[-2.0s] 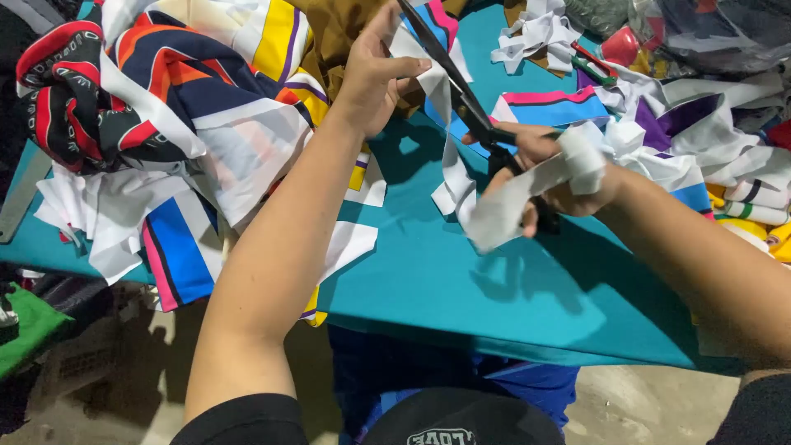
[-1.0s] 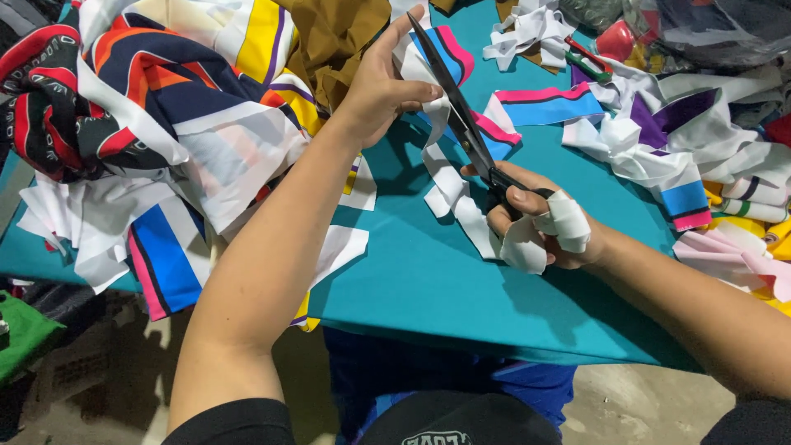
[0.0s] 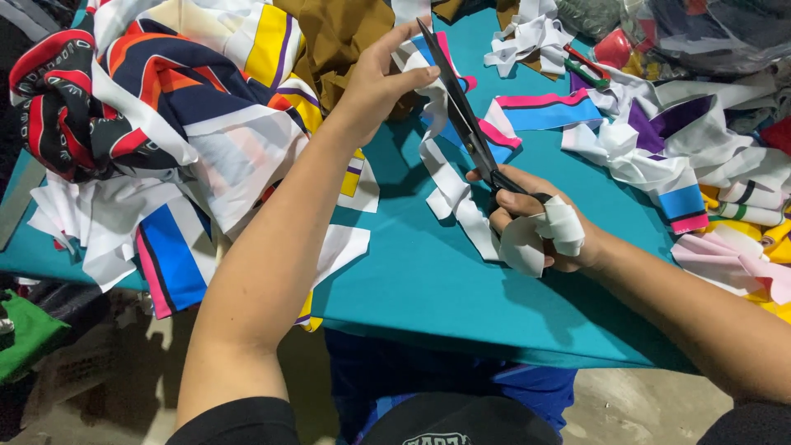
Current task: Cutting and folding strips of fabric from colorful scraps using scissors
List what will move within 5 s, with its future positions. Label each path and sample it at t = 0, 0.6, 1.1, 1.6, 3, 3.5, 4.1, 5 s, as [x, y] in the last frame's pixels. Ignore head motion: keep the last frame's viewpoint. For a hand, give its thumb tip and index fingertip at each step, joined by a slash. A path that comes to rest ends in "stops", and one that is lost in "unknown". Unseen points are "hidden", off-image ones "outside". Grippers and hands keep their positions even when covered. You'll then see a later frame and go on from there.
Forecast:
large black scissors: [478, 150] [569, 136] [589, 27] [472, 12] [483, 128] [460, 128] [455, 131] [459, 134]
blue, pink and white fabric strip: [467, 105] [463, 115] [468, 131] [459, 131] [432, 107] [430, 101] [427, 98] [427, 94]
left hand: [439, 70]/[427, 25] [403, 44]/[392, 8] [418, 82]/[447, 72] [412, 94]/[437, 113] [382, 37]/outside [415, 63]/[389, 3] [420, 66]/[396, 13] [421, 75]/[399, 14]
right hand: [507, 196]/[469, 179] [581, 214]/[595, 142] [542, 93]/[590, 9] [461, 44]/[450, 26] [551, 164]/[479, 150] [504, 171]/[453, 148] [497, 175]/[450, 152] [485, 180]/[449, 158]

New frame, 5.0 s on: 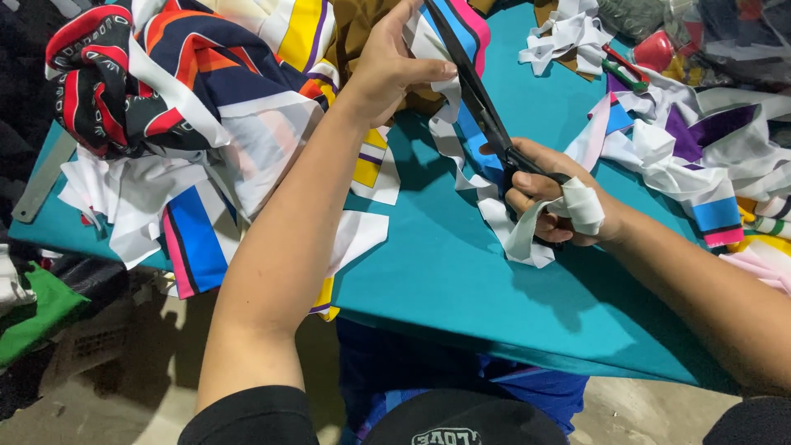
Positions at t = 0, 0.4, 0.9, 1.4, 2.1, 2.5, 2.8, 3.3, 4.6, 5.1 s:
left hand: [456, 70]/[437, 5] [452, 65]/outside [437, 59]/outside [439, 53]/outside [446, 69]/outside [446, 70]/outside [446, 72]/outside [437, 45]/outside [457, 72]/outside [456, 71]/outside
right hand: [521, 181]/[482, 156] [513, 187]/[482, 154] [515, 185]/[482, 159] [521, 184]/[483, 162] [519, 185]/[482, 160] [512, 190]/[483, 159] [506, 195]/[479, 159] [509, 194]/[481, 159] [522, 188]/[487, 157] [523, 187]/[486, 159]

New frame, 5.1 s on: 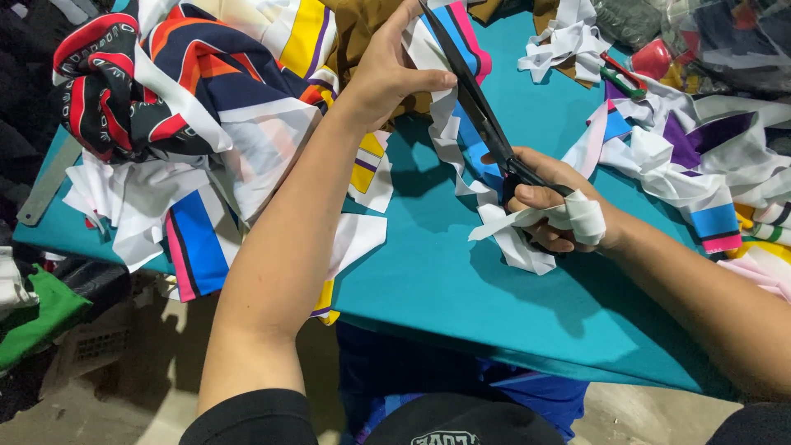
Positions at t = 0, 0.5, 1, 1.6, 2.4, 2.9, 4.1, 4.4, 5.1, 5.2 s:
left hand: [455, 77]/[432, 2] [455, 75]/[431, 1] [435, 48]/outside [442, 55]/outside [451, 70]/outside [445, 61]/outside [450, 73]/outside [452, 74]/[430, 0] [440, 56]/outside [434, 47]/outside
right hand: [521, 192]/[485, 164] [507, 198]/[481, 163] [511, 197]/[483, 164] [513, 193]/[482, 161] [517, 191]/[484, 165] [507, 200]/[480, 164] [518, 195]/[481, 167] [516, 194]/[485, 165] [506, 199]/[483, 168] [507, 200]/[481, 164]

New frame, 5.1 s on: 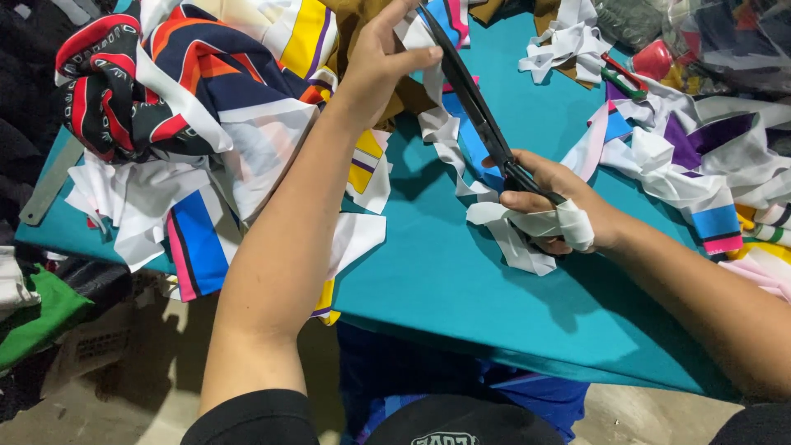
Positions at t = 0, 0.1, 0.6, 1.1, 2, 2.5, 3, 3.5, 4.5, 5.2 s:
left hand: [441, 57]/outside [435, 48]/outside [445, 65]/[433, 2] [451, 68]/outside [454, 76]/[426, 1] [451, 71]/[433, 8] [437, 54]/[421, 0] [449, 68]/[430, 5] [446, 65]/[427, 0] [423, 21]/[419, 14]

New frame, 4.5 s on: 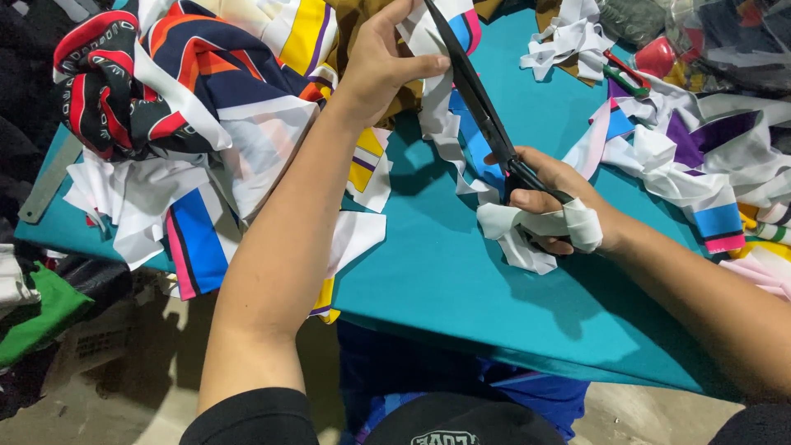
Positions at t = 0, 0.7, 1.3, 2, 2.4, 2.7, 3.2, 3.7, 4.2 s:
large black scissors: [494, 136] [495, 134] [502, 128] [501, 120] stops
blue, pink and white fabric strip: [456, 99] [458, 101] [468, 95] [478, 89] [482, 89] [483, 90] [481, 91] [485, 93] [488, 95]
left hand: [448, 63]/outside [424, 18]/[421, 11] [440, 37]/[447, 26] [448, 43]/[465, 34] [456, 45]/[469, 35] [454, 48]/[460, 31] [451, 47]/[462, 30] [460, 52]/[477, 38] [464, 56]/[483, 48]

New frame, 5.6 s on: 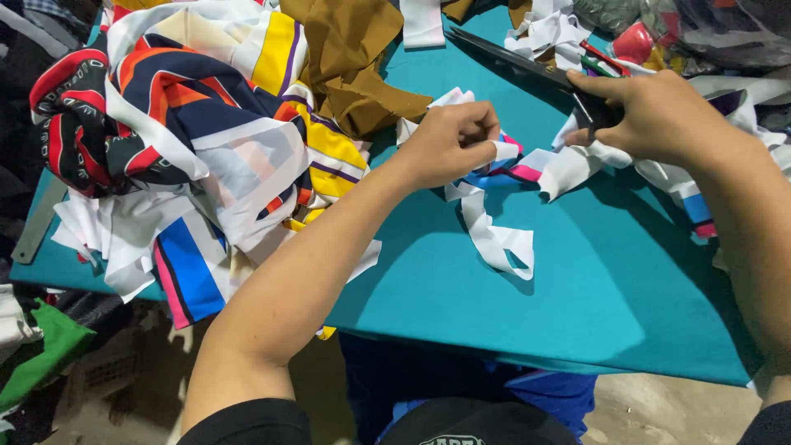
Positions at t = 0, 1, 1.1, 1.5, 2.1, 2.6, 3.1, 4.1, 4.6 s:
blue, pink and white fabric strip: [497, 161] [493, 159] [496, 161] [499, 160] [498, 163] [505, 164] [503, 152] [486, 147] [488, 143]
long white fabric offcut: [482, 225] [482, 225] [482, 225] [482, 225] [482, 225] [482, 225] [482, 225] [547, 164] [604, 153]
left hand: [492, 148]/[491, 146] [489, 146]/[487, 145] [492, 143]/[489, 142] [495, 145]/[498, 137] [493, 150]/[492, 146] [499, 160]/[501, 155] [513, 154]/[521, 143] [499, 62]/[524, 55] [521, 156]/[533, 157]
right hand: [567, 148]/[571, 75] [528, 53]/[557, 37] [512, 46]/[543, 33] [450, 71]/[459, 61] [621, 165]/[632, 117] [648, 296]/[645, 255] [685, 214]/[708, 165] [673, 133]/[659, 117] [711, 163]/[735, 106]

